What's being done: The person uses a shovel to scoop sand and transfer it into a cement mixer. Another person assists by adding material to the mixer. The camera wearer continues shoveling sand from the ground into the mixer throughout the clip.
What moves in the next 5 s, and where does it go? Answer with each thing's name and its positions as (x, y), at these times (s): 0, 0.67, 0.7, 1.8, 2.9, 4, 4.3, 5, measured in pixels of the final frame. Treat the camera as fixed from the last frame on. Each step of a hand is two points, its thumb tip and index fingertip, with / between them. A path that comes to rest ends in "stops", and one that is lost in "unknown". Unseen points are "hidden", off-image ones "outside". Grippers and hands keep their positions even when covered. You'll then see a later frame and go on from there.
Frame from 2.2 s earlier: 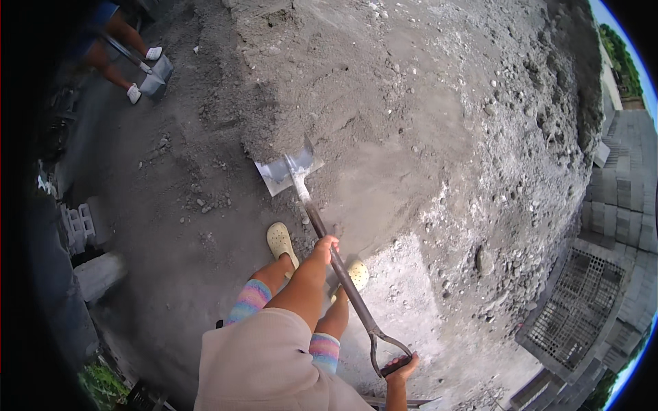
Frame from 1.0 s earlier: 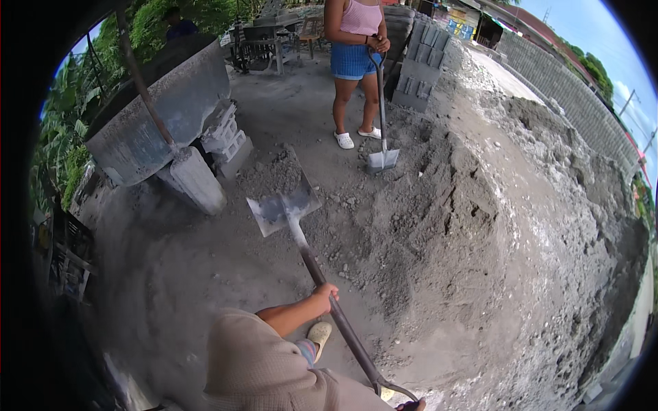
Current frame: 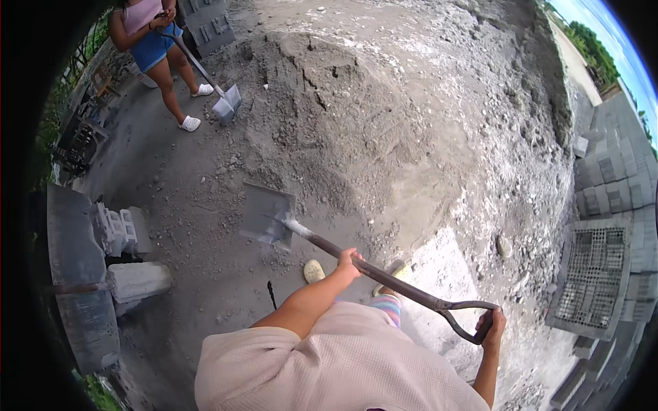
metal shovel with dark D-handle: (355, 262) (418, 248) (418, 252) (455, 260) (278, 355) outside (222, 408) (207, 401)
left hand: (355, 248)/(352, 254) (412, 242)/(408, 245) (414, 249)/(410, 252) (394, 272)/(391, 277) outside (177, 400)/(181, 399) (229, 395)/(231, 398) (213, 390)/(214, 392)
right hand: (499, 307)/(488, 316) (493, 335)/(482, 342) (494, 338)/(485, 345) (478, 282)/(479, 269) (247, 352)/(251, 349) outside outside outside

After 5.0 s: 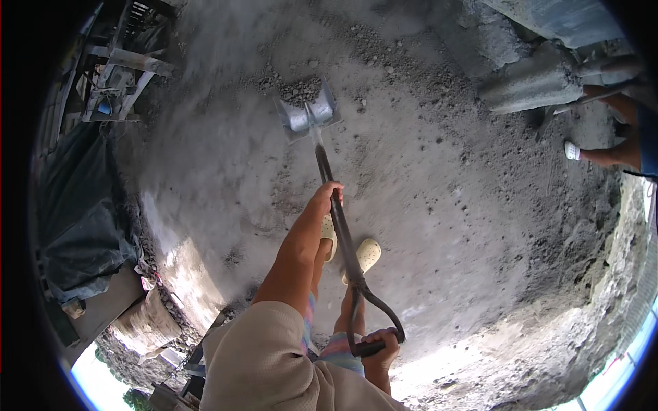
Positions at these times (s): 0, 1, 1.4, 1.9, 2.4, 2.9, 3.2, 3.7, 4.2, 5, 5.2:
metal shovel with dark D-handle: (335, 200) (374, 217) (400, 278) (434, 264) (463, 135) (507, 275) (514, 299) (517, 199) (524, 113) (526, 242) (525, 238)
left hand: (343, 189)/(339, 192) (377, 199)/(372, 203) (404, 267)/(402, 267) (440, 266)/(437, 265) (447, 124)/(443, 127) (502, 269)/(498, 271) (516, 301)/(514, 302) (511, 198)/(509, 199) (487, 95)/(485, 99) (521, 234)/(517, 236) (521, 233)/(517, 234)
right hand: (382, 334)/(383, 337) (420, 334)/(420, 336) (427, 393)/(425, 395) (451, 382)/(449, 384) (535, 247)/(535, 249) (549, 353)/(549, 354) (550, 375)/(550, 376) (565, 288)/(566, 290) (594, 193)/(594, 197) (557, 302)/(556, 305) (557, 298)/(556, 300)

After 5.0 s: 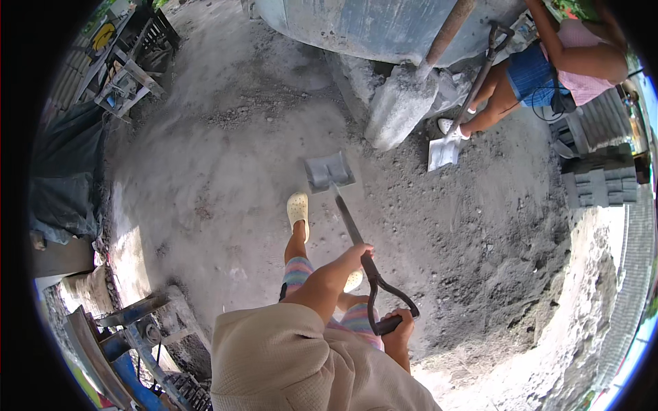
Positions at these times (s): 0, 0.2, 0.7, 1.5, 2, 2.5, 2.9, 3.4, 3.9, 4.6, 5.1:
metal shovel with dark D-handle: (359, 245) (360, 241) (343, 199) (319, 111) (327, 84) (336, 85) (337, 75) (337, 88) (293, 70) (201, 102) (153, 159)
left hand: (372, 246)/(369, 249) (374, 246)/(372, 248) (359, 211)/(356, 214) (332, 136)/(332, 140) (332, 108)/(332, 113) (337, 104)/(338, 109) (338, 93)/(345, 99) (343, 106)/(341, 111) (309, 88)/(307, 92) (242, 106)/(241, 113) (198, 153)/(192, 160)
right hand: (400, 311)/(399, 314) (402, 306)/(401, 309) (387, 256)/(386, 259) (352, 107)/(349, 113) (349, 51)/(358, 59) (352, 56)/(364, 63) (356, 47)/(367, 56) (362, 50)/(372, 58) (282, 38)/(303, 36) (132, 119)/(149, 108) (81, 246)/(97, 257)

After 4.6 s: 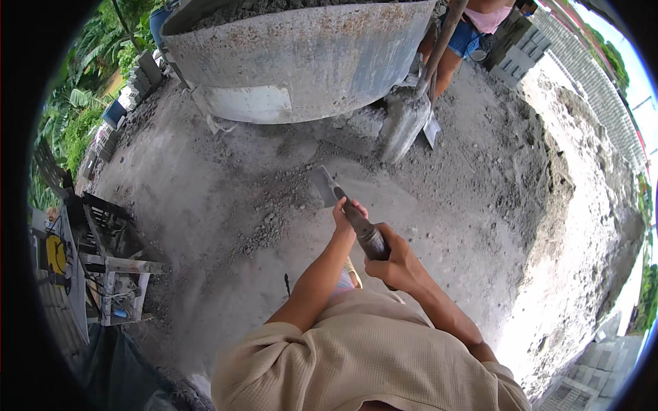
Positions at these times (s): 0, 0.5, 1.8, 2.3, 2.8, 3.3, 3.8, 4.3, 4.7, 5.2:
metal shovel with dark D-handle: (351, 212) (334, 300) (195, 280) (194, 314) (189, 327) (211, 382) (206, 348) (208, 343) (204, 378) (187, 317)
left hand: (343, 198)/(350, 202) (338, 264)/(336, 274) (216, 267)/(211, 268) (211, 313)/(207, 312) (207, 326)/(204, 325) (221, 383)/(217, 384) (214, 350)/(211, 349) (221, 339)/(218, 339) (213, 379)/(211, 380) (201, 311)/(199, 310)
right hand: (371, 264)/(370, 240) outside (202, 383)/(195, 375) (168, 397)/(170, 397) (174, 406)/(172, 403) outside outside outside/(194, 410) outside (182, 384)/(184, 383)

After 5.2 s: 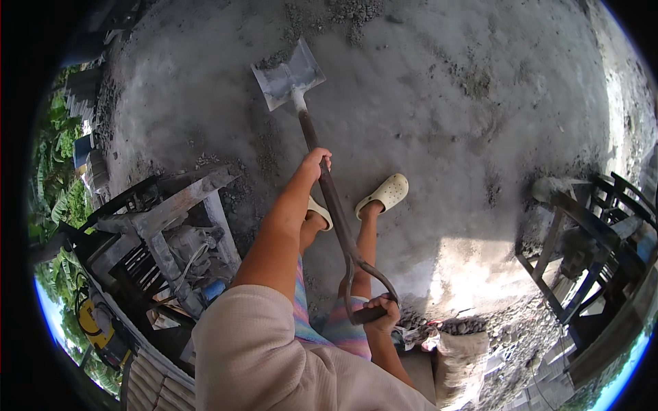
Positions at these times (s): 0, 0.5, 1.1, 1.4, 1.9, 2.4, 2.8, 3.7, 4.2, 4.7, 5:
metal shovel with dark D-handle: (323, 173) (390, 230) (405, 193) (402, 145) (386, 110) (373, 136) (346, 70) (382, 66) (400, 121) (379, 1) outside
left hand: (333, 155)/(329, 157) (399, 221)/(395, 224) (413, 191)/(409, 194) (410, 142)/(405, 145) (400, 113)/(394, 116) (381, 129)/(374, 134) (368, 74)/(362, 77) (393, 74)/(387, 74) (403, 124)/(398, 125) (384, 14)/(378, 14) (376, 2)/(371, 3)
right hand: (388, 305)/(387, 300) (424, 376)/(423, 372) (457, 358)/(452, 357) (467, 317)/(461, 318) (467, 311)/(459, 309) (454, 315)/(450, 311) (424, 258)/(418, 256) (461, 275)/(451, 277) (464, 309)/(458, 309) (440, 107)/(433, 109) (422, 89)/(416, 92)

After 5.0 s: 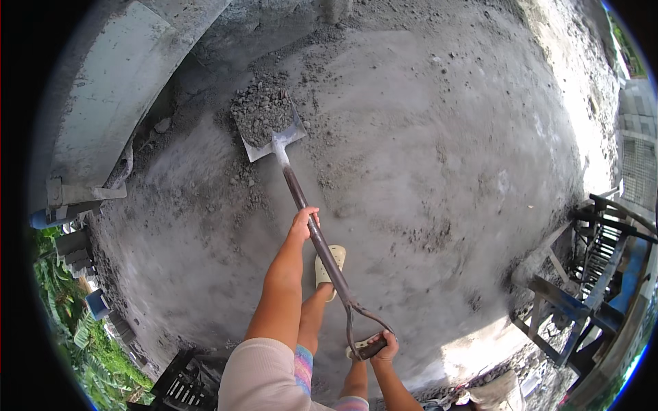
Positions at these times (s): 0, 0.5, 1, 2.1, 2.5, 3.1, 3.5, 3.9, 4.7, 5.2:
metal shovel with dark D-handle: (311, 222) (364, 319) (545, 184) (411, 231) (317, 175) (326, 160) (337, 195) (400, 263) (562, 183) (529, 190)
left hand: (317, 210)/(312, 214) (376, 309)/(370, 312) (555, 173)/(553, 174) (412, 221)/(406, 229) (328, 173)/(320, 176) (328, 151)/(324, 153) (340, 181)/(336, 184) (402, 249)/(398, 252) (568, 184)/(566, 183) (533, 190)/(526, 188)
right hand: (386, 335)/(382, 335) outside (540, 362)/(536, 361) (530, 358)/(526, 360) (418, 333)/(415, 334) (408, 255)/(409, 257) (421, 297)/(420, 294) (464, 365)/(462, 364) (538, 350)/(534, 350) (540, 361)/(536, 366)

